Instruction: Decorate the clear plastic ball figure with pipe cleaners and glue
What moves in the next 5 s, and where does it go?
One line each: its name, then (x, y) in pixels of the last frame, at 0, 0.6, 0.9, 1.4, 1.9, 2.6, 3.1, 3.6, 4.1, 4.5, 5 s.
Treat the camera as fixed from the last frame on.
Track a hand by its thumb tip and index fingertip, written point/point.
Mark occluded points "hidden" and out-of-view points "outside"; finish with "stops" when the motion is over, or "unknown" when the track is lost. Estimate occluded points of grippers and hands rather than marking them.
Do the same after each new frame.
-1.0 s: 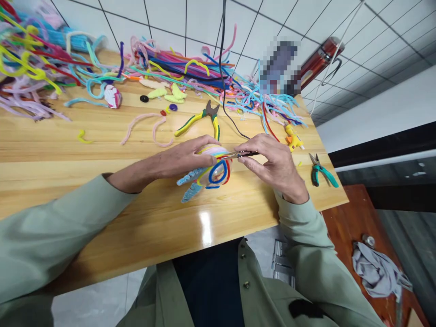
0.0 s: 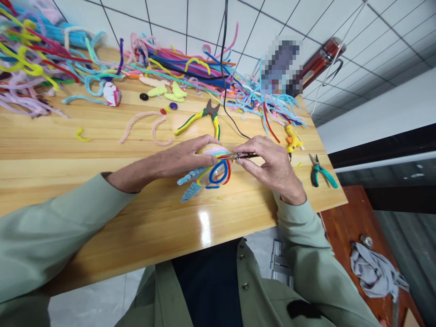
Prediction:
clear plastic ball figure with pipe cleaners: (215, 166) (216, 166) (216, 166) (216, 166) (219, 159) (215, 142) (220, 146) (219, 155) (224, 164) (220, 175) (232, 145)
small black thread snips: (238, 156) (238, 157) (239, 157) (239, 156) (249, 152) hidden hidden (271, 143) stops
left hand: (224, 159)/(223, 153) (224, 159)/(223, 153) (224, 160)/(223, 154) (224, 159)/(223, 154) (224, 153)/(222, 139) (213, 143)/(213, 117) (218, 154)/(221, 119) (224, 156)/(223, 130) (222, 162)/(226, 144) (221, 161)/(226, 159) (203, 111)/(223, 126)
right hand: (235, 161)/(231, 155) (236, 161)/(232, 155) (237, 161)/(233, 154) (238, 161)/(233, 155) (240, 159)/(238, 148) (278, 132)/(276, 131) (266, 137)/(267, 125) (222, 190)/(219, 155) (219, 197)/(232, 148) (212, 203)/(213, 156) (245, 147)/(248, 125)

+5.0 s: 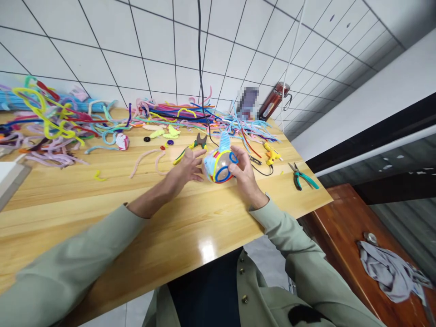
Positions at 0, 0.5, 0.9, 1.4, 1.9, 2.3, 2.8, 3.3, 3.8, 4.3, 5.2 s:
clear plastic ball figure with pipe cleaners: (219, 166) (211, 167) (209, 171) (200, 172) (202, 172) (210, 168) (212, 174) (206, 175) (204, 177) (210, 177) (206, 179)
left hand: (194, 147)/(211, 152) (221, 179)/(211, 159) (205, 179)/(205, 165) (193, 177)/(194, 169) (202, 182)/(199, 168) (210, 179)/(206, 165) (215, 189)/(212, 167) (212, 187)/(210, 166) (208, 189)/(209, 169) (198, 176)/(198, 165) (195, 172)/(189, 173)
right hand: (228, 166)/(230, 149) (228, 175)/(225, 152) (229, 183)/(220, 154) (215, 188)/(209, 159) (214, 185)/(209, 164) (218, 185)/(219, 159) (224, 191)/(223, 165) (218, 187)/(220, 159) (217, 193)/(213, 164) (212, 185)/(208, 161) (208, 188)/(206, 164)

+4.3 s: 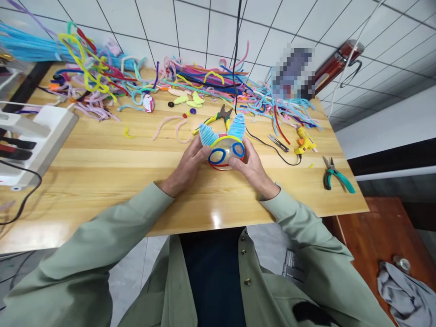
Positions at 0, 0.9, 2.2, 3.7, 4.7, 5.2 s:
clear plastic ball figure with pipe cleaners: (226, 152) (223, 153) (197, 130) (222, 124) stops
yellow-handled cutting pliers: (223, 115) (223, 115) (226, 117) (219, 131) stops
left hand: (214, 148)/(216, 137) (212, 143)/(206, 144) (201, 143)/(187, 116) (227, 140)/(216, 117) unknown
right hand: (226, 160)/(228, 135) (222, 162)/(225, 139) (229, 147)/(226, 136) (221, 139)/(229, 117) (221, 139)/(235, 116) (227, 139)/(240, 118)

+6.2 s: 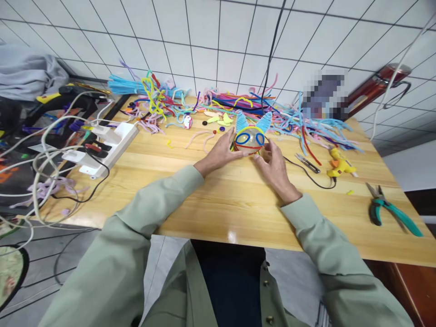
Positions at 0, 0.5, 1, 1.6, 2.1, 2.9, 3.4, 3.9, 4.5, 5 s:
purple pipe cleaner coil: (222, 129) (222, 129) (223, 129) (203, 111) (201, 129) (201, 129) (198, 128) (196, 131) (206, 117) (225, 114)
left hand: (250, 154)/(241, 127) (206, 122)/(207, 127) (220, 125)/(224, 128) (201, 112)/(204, 113) unknown
right hand: (252, 155)/(265, 137) (262, 154)/(263, 165) (250, 164)/(252, 176) (250, 166)/(252, 177) (250, 166)/(252, 176) (249, 167)/(253, 178) (248, 167)/(252, 177) (248, 167)/(252, 178) (248, 166)/(252, 178) (252, 164)/(253, 172)

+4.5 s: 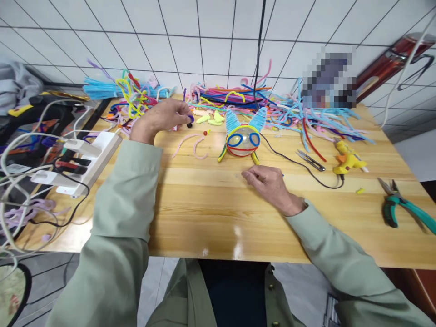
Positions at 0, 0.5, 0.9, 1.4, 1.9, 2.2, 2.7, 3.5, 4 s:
purple pipe cleaner coil: (191, 119) (210, 115) (214, 133) (213, 134) (217, 136) (218, 133) (222, 136) stops
left hand: (190, 121)/(189, 123) (211, 118)/(209, 117) (218, 134)/(213, 134) (217, 135)/(212, 133) (220, 135)/(214, 135) (221, 132)/(214, 131) (224, 138)/(222, 134) (225, 135)/(220, 137) (225, 134)/(219, 137)
right hand: (243, 171)/(248, 183) (247, 168)/(249, 176) (252, 158)/(256, 149) (235, 167)/(236, 153) (246, 161)/(246, 149) (249, 159)/(255, 142) stops

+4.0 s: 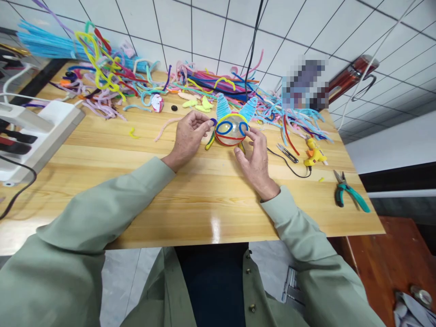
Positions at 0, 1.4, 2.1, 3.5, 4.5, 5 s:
purple pipe cleaner coil: (213, 122) (241, 151) stops
left hand: (215, 121)/(208, 123) (247, 153)/(232, 153) (248, 155)/(234, 156) (248, 154)/(234, 157) (240, 150)/(235, 154) (247, 153)/(234, 156)
right hand: (236, 149)/(243, 133) (241, 156)/(240, 157) (239, 157)/(240, 160) (240, 159)/(241, 159) (244, 151)/(242, 145) (243, 152)/(240, 147)

